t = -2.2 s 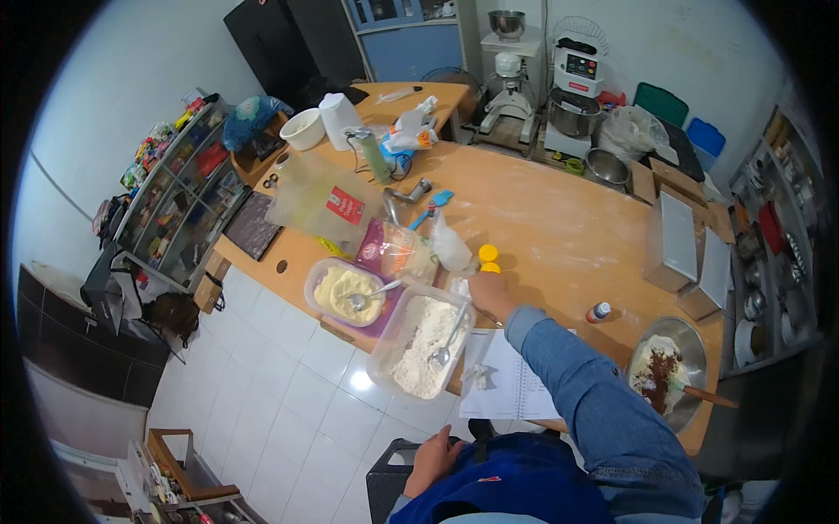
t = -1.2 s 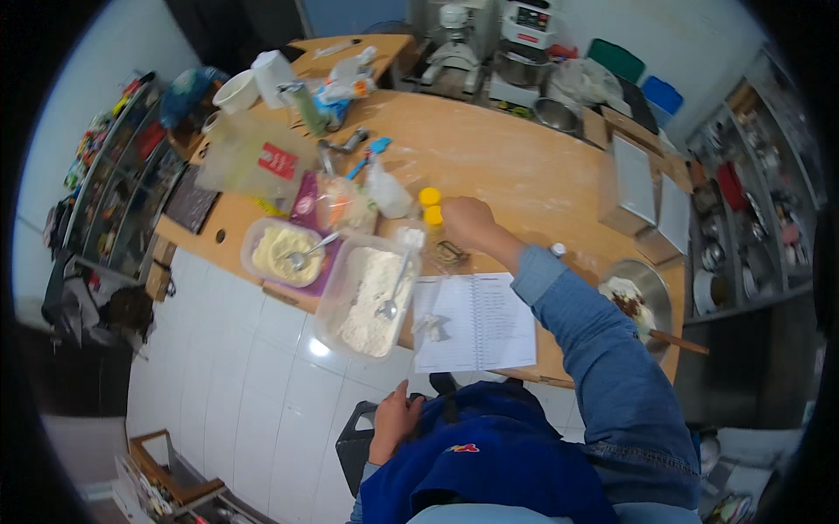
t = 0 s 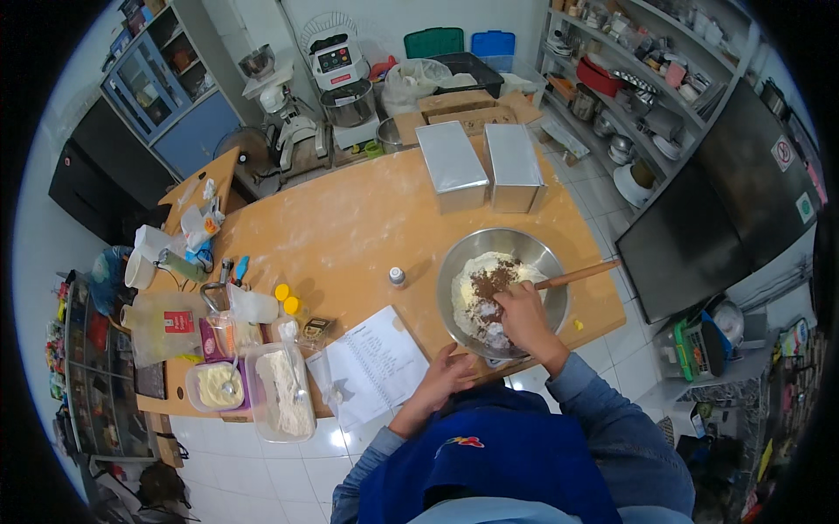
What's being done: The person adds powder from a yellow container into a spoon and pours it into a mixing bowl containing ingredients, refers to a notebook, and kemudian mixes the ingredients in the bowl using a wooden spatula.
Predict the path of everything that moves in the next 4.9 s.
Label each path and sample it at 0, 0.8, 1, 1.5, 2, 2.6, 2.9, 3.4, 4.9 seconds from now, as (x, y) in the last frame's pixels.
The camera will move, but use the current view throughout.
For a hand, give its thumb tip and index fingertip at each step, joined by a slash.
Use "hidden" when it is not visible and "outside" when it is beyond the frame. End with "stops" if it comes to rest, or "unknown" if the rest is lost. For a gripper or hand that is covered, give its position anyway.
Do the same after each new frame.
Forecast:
stainless steel mixing bowl: (502, 292) (460, 315) (417, 339) (409, 354) (467, 327) (468, 325) (467, 325) (471, 324) (474, 324)
wooden-handled spatula: (561, 279) (530, 289) (490, 304) (475, 316) (527, 309) (500, 313) (526, 280) (514, 314) (510, 314)
white digital kitchen scale: (499, 362) (499, 362) (476, 329) (509, 287) (535, 269) stops
left hand: (470, 356)/(460, 348) (444, 384)/(444, 374) (408, 412)/(403, 396) (409, 425)/(397, 408) (453, 388)/(447, 372) (460, 385)/(452, 367) (454, 380)/(449, 366) (458, 376)/(455, 362) (457, 374)/(452, 357)
right hand: (504, 303)/(501, 298) (588, 310)/(593, 304) (512, 343)/(517, 309) (494, 308)/(492, 280) (544, 273)/(548, 260) (489, 318)/(484, 312) (522, 258)/(526, 280) (492, 300)/(501, 318) (499, 299)/(505, 315)

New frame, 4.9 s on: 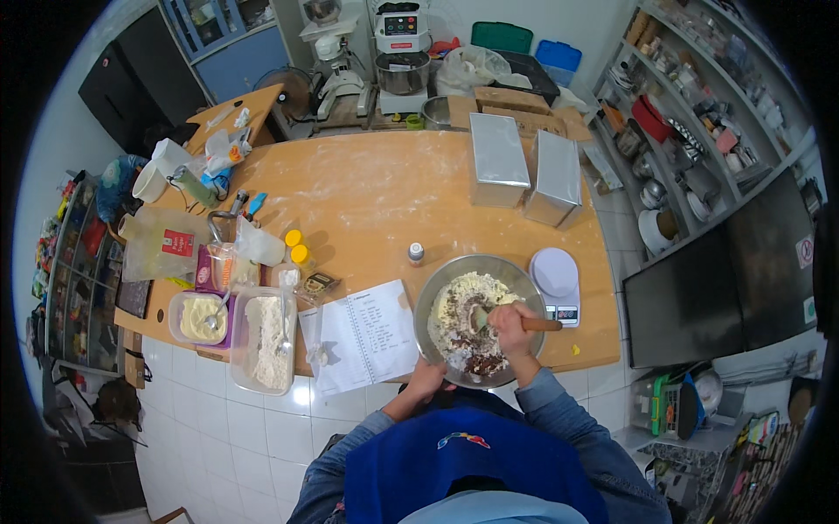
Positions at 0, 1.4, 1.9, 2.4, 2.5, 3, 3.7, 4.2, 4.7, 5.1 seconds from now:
wooden-handled spatula: (518, 321) (536, 315) (533, 319) (537, 318) (525, 315) (526, 314) (507, 328) (506, 327) (508, 326) (523, 316)
right hand: (512, 304)/(513, 321) (523, 301)/(519, 315) (520, 306)/(517, 322) (523, 305)/(525, 320) (512, 300)/(508, 314) (514, 300)/(513, 315) (494, 314)/(500, 332) (492, 314)/(498, 330) (498, 313)/(500, 330) (510, 300)/(508, 317)

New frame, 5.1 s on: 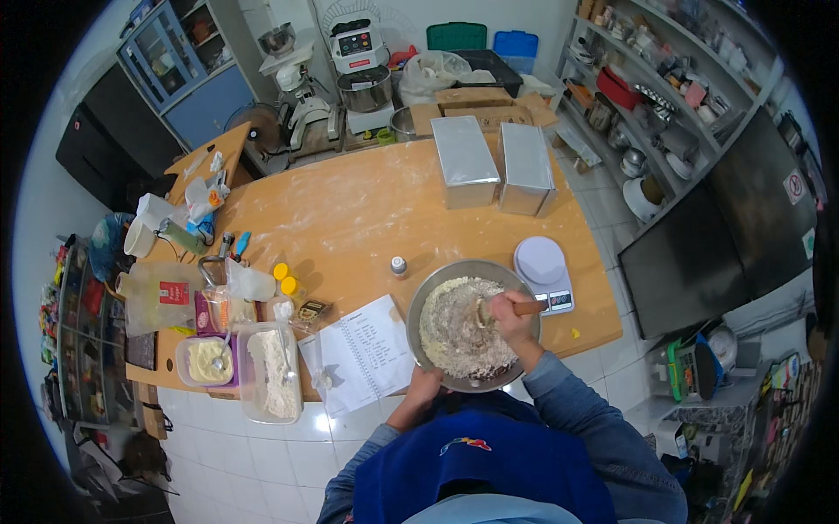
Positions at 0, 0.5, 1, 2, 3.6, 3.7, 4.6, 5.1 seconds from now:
wooden-handled spatula: (513, 309) (511, 308) (511, 307) (501, 307) (486, 321) (487, 323) (492, 321) (495, 319)
right hand: (496, 296)/(498, 313) (499, 295)/(496, 308) (495, 295)/(495, 309) (486, 298)/(494, 312) (469, 309)/(475, 323) (469, 312)/(476, 327) (474, 314)/(486, 327) (472, 311)/(484, 323)

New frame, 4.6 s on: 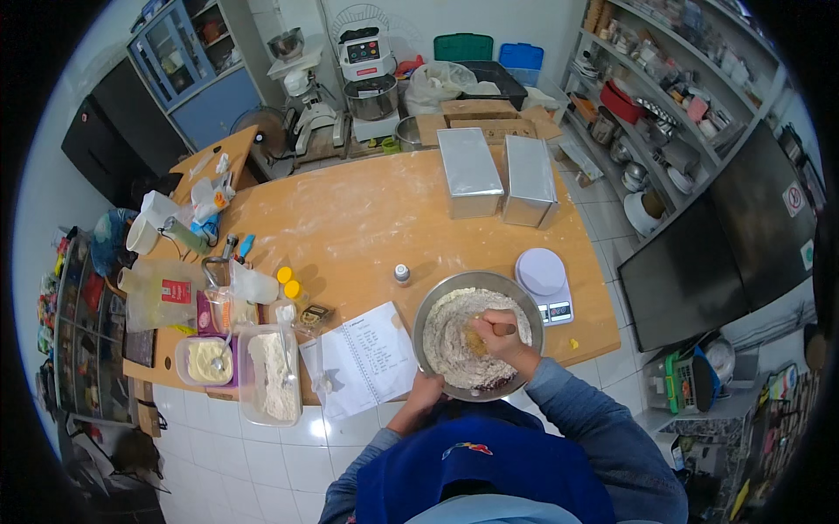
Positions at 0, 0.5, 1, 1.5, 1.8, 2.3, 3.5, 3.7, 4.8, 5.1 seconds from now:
wooden-handled spatula: (493, 330) (495, 328) (508, 318) (511, 310) (508, 332) (514, 328) (508, 321) (494, 324) (490, 325) (512, 310)
right hand: (475, 322)/(487, 335) (473, 320)/(485, 332) (485, 309)/(497, 326) (491, 302)/(499, 320) (490, 318)/(498, 335) (493, 316)/(504, 334) (485, 313)/(500, 328) (474, 314)/(486, 332) (477, 311)/(485, 330) (491, 298)/(501, 318)

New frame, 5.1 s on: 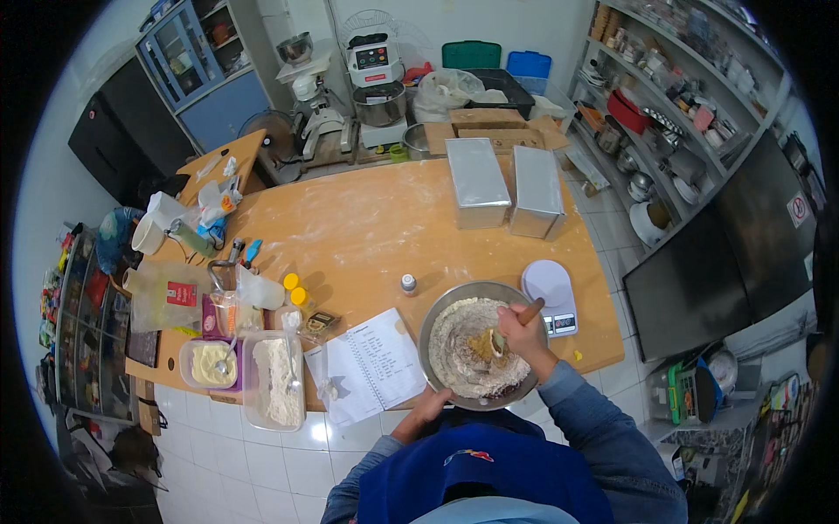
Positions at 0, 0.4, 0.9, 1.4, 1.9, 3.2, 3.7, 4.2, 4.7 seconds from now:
wooden-handled spatula: (518, 321) (514, 333) (507, 336) (503, 340) (493, 343) (517, 330) (503, 342) (493, 341) (496, 338)
right hand: (497, 310)/(508, 329) (492, 322)/(502, 340) (490, 321)/(498, 340) (485, 329)/(495, 346) (473, 333)/(479, 348) (497, 320)/(505, 338) (482, 335)/(489, 349) (472, 333)/(485, 348) (477, 329)/(485, 345)

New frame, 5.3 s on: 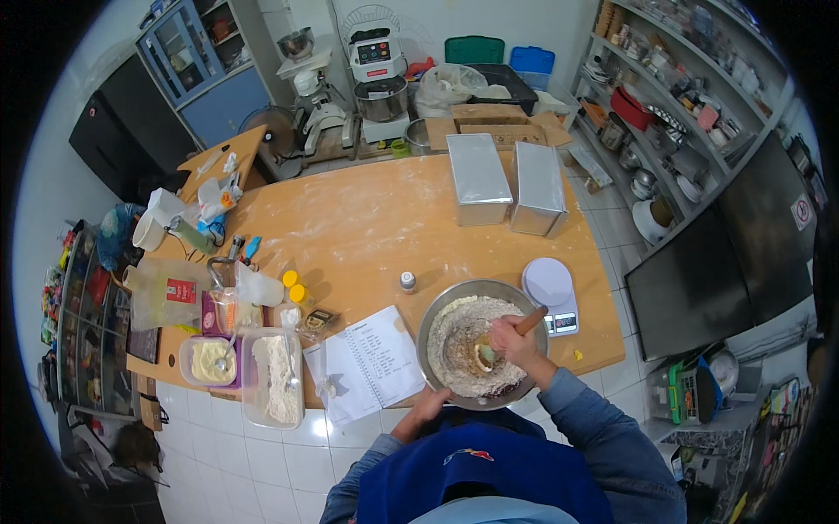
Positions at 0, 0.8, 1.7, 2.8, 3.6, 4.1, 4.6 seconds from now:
wooden-handled spatula: (514, 333) (506, 331) (517, 326) (542, 317) (534, 334) (508, 335) (507, 341)
right hand: (496, 319)/(506, 340) (490, 319)/(498, 338) (501, 309)/(505, 329) (532, 301)/(532, 321) (520, 321)/(522, 339) (500, 320)/(501, 339) (487, 330)/(494, 348)

